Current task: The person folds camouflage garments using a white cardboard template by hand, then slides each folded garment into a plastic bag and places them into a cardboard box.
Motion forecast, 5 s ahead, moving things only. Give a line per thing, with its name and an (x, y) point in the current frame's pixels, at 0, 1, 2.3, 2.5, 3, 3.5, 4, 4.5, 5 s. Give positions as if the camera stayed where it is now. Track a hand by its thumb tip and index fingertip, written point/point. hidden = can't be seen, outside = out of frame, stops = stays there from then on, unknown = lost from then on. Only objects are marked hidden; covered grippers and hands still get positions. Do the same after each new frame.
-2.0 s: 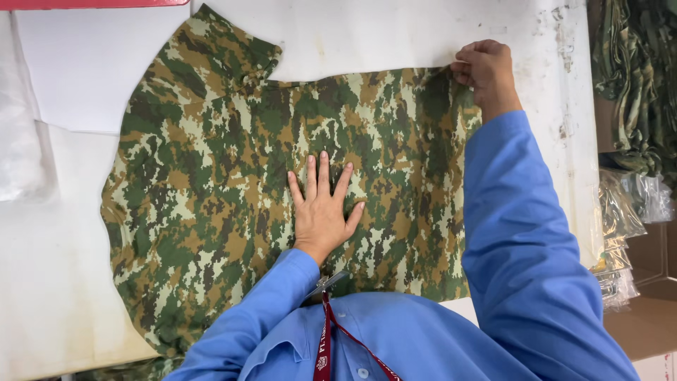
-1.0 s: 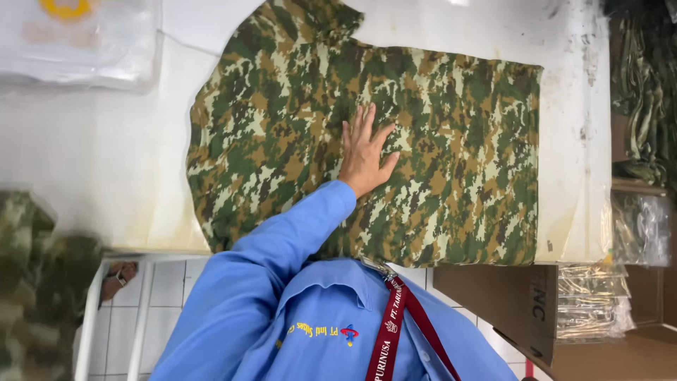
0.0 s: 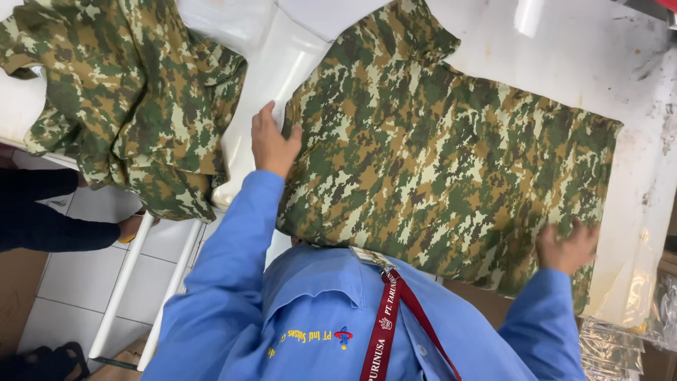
camouflage T-shirt: (439, 175) (462, 116) (442, 123) (443, 124) (442, 123) (444, 113) (415, 184) stops
white cardboard template: (323, 13) (323, 13) (323, 13) outside outside outside outside (421, 131) (423, 192)
left hand: (299, 130)/(273, 109) outside (404, 108)/(410, 93) (403, 112)/(408, 92) (403, 112)/(408, 92) (389, 87)/(400, 68) (331, 16)/(359, 9) (346, 184)/(346, 160) (271, 203)/(258, 187)
right hand: (552, 231)/(573, 225) (386, 113)/(397, 79) (373, 59)/(372, 16) (379, 51)/(366, 13) (384, 46)/(363, 10) (399, 8)/(391, 7) (414, 31)/(407, 29) (538, 151)/(520, 144) (489, 217)/(495, 212)

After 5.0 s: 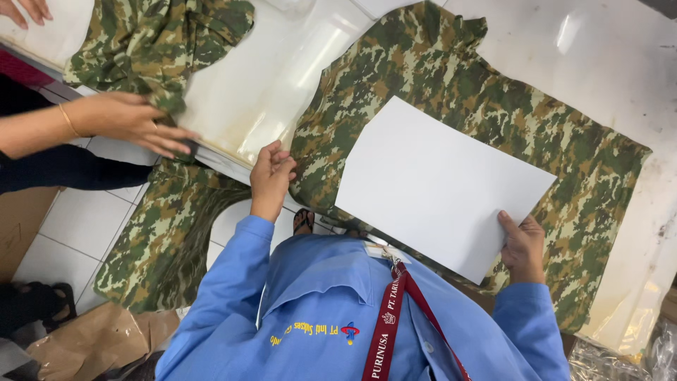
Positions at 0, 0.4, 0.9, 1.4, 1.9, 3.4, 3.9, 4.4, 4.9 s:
camouflage T-shirt: (487, 122) (487, 122) (487, 122) (487, 122) (487, 122) (575, 48) (613, 153) (655, 192) (668, 207)
white cardboard template: (439, 185) (432, 174) (431, 177) (394, 146) (393, 142) (393, 171) (380, 180) (380, 189) (376, 196)
left hand: (291, 168)/(280, 150) (301, 129)/(285, 106) (287, 139)/(280, 115) (275, 165)/(267, 144) (351, 151)/(357, 135) (369, 126)/(367, 80) (374, 118)/(374, 124) (368, 129)/(384, 123) (358, 143)/(380, 139)
right hand: (502, 217)/(509, 213) (496, 208)/(503, 206) (494, 210)/(499, 204) (459, 171)/(465, 168) (458, 168)/(465, 167) (423, 128)/(433, 111) (488, 142)/(479, 128) (673, 203)/(668, 190) (634, 224)/(646, 217)

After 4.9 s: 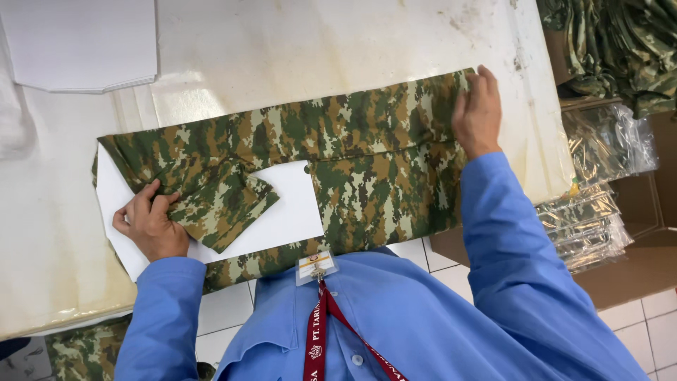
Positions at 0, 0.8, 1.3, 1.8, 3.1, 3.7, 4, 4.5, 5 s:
camouflage T-shirt: (328, 169) (264, 197) (207, 314) (240, 291) (299, 249) (243, 279) (170, 322) (148, 284) (13, 309)
white cardboard template: (249, 233) (238, 240) (220, 232) (133, 187) stops
left hand: (163, 222)/(177, 205) (163, 202)/(166, 207) (174, 210)/(154, 213) (254, 227)/(253, 209) (249, 323)/(237, 339) (199, 202)/(204, 175) (165, 230)/(143, 216) (187, 215)/(154, 181) (160, 219)/(132, 186)
right hand: (464, 97)/(468, 84) (248, 229)/(230, 208) (266, 228)/(261, 227) (267, 180)/(269, 175) (488, 231)/(478, 223) (494, 159)/(491, 155) (458, 112)/(459, 105) (238, 210)/(209, 202) (225, 153)/(203, 140)

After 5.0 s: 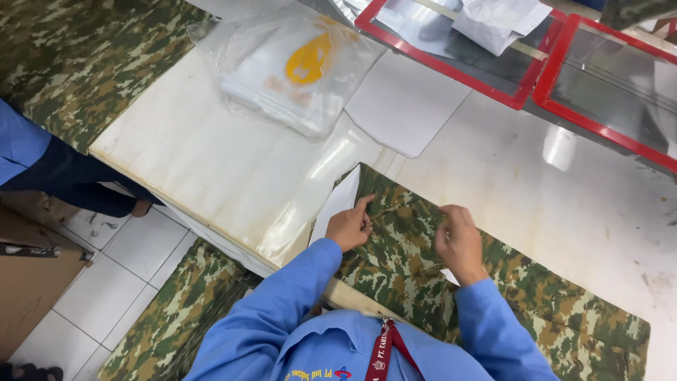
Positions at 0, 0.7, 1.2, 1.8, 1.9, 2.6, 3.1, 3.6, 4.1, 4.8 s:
camouflage T-shirt: (487, 270) (434, 252) (426, 259) (421, 261) (421, 261) (417, 260) (443, 247) (477, 262) (494, 254) (439, 244)
left hand: (370, 238)/(372, 206) (364, 230)/(365, 198) (352, 222)/(339, 197) (351, 224)/(358, 223) (349, 224)/(357, 222) (348, 232)/(357, 223) (357, 231)/(357, 221) (353, 224)/(351, 221) (353, 224)/(356, 220) (352, 223)/(344, 207)
right hand: (445, 234)/(440, 217) (377, 221)/(375, 210) (371, 224)/(370, 219) (367, 232)/(367, 227) (367, 226)/(366, 221) (365, 224)/(369, 229) (365, 221)/(366, 217) (366, 216)/(364, 213) (396, 176)/(396, 176) (447, 148)/(449, 149)

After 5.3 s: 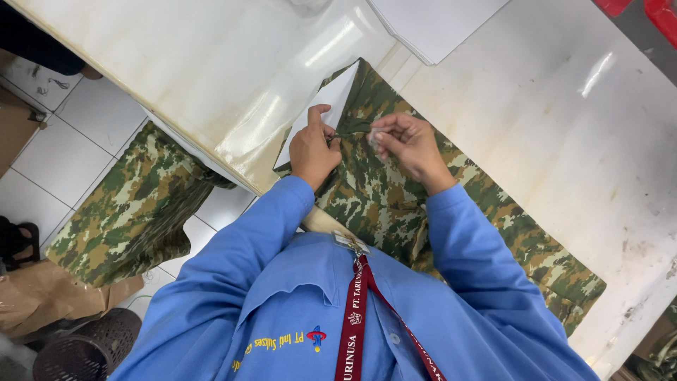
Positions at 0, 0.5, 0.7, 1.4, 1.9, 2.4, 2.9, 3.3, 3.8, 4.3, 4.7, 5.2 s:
camouflage T-shirt: (418, 212) (403, 203) (400, 202) (412, 218) (462, 221) (448, 234) (442, 237) (447, 235) (459, 239) (391, 178) (369, 164) (377, 173)
white cardboard template: (331, 97) (331, 97) (331, 97) (331, 97) (331, 97) (331, 97) (331, 97) (331, 97) (331, 97) (317, 105) hidden hidden
small clear plastic clip: (373, 137) (338, 133) (335, 133) (334, 133) (340, 138) (340, 138) (340, 138) (340, 138) (340, 138) hidden hidden hidden
left hand: (335, 148)/(328, 116) (334, 150)/(327, 110) (334, 150)/(326, 112) (331, 150)/(321, 110) (329, 144)/(332, 111) (446, 256)/(471, 238) (443, 246)/(459, 235) (442, 245)/(448, 247) (436, 248)/(447, 236) (266, 120)/(308, 142) (299, 140)/(302, 135) (282, 166)/(279, 145)
right hand: (376, 142)/(374, 132) (340, 130)/(334, 130) (335, 129)/(333, 132) (345, 139)/(340, 143) (369, 186)/(368, 158) (569, 342)/(584, 350) (548, 357)/(568, 364) (567, 325)/(572, 334) (615, 341)/(643, 312) (305, 142)/(330, 93) (414, 194)/(434, 178) (391, 219)/(431, 193)

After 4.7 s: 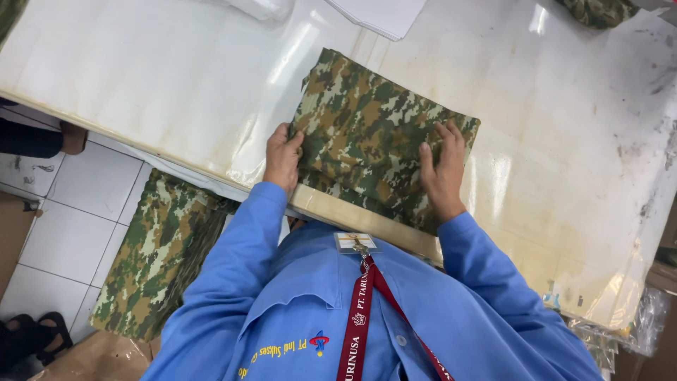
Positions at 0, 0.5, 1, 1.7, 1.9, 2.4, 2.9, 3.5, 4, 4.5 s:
camouflage T-shirt: (376, 138) (386, 143) (433, 139) (452, 138) (447, 137) (447, 141) (455, 150) (456, 144) (456, 141) (459, 137)
white cardboard template: hidden hidden hidden (415, 219) (412, 220) hidden hidden hidden (398, 207) (414, 213)
left hand: (304, 137)/(305, 132) (298, 163)/(290, 144) (397, 208)/(388, 220) (415, 187)/(389, 165) (392, 184)/(381, 189) (378, 194)/(370, 205) (397, 211)/(404, 178) (393, 205)/(394, 161) (381, 199)/(402, 163) (401, 210)/(414, 199)
right hand: (426, 149)/(439, 130) (410, 182)/(439, 148) (497, 145)/(517, 129) (490, 167)/(496, 167) (471, 192)/(471, 196) (473, 215)/(473, 214) (466, 234)/(467, 209) (419, 214)/(423, 195) (427, 203)/(425, 207) (446, 216)/(451, 207)

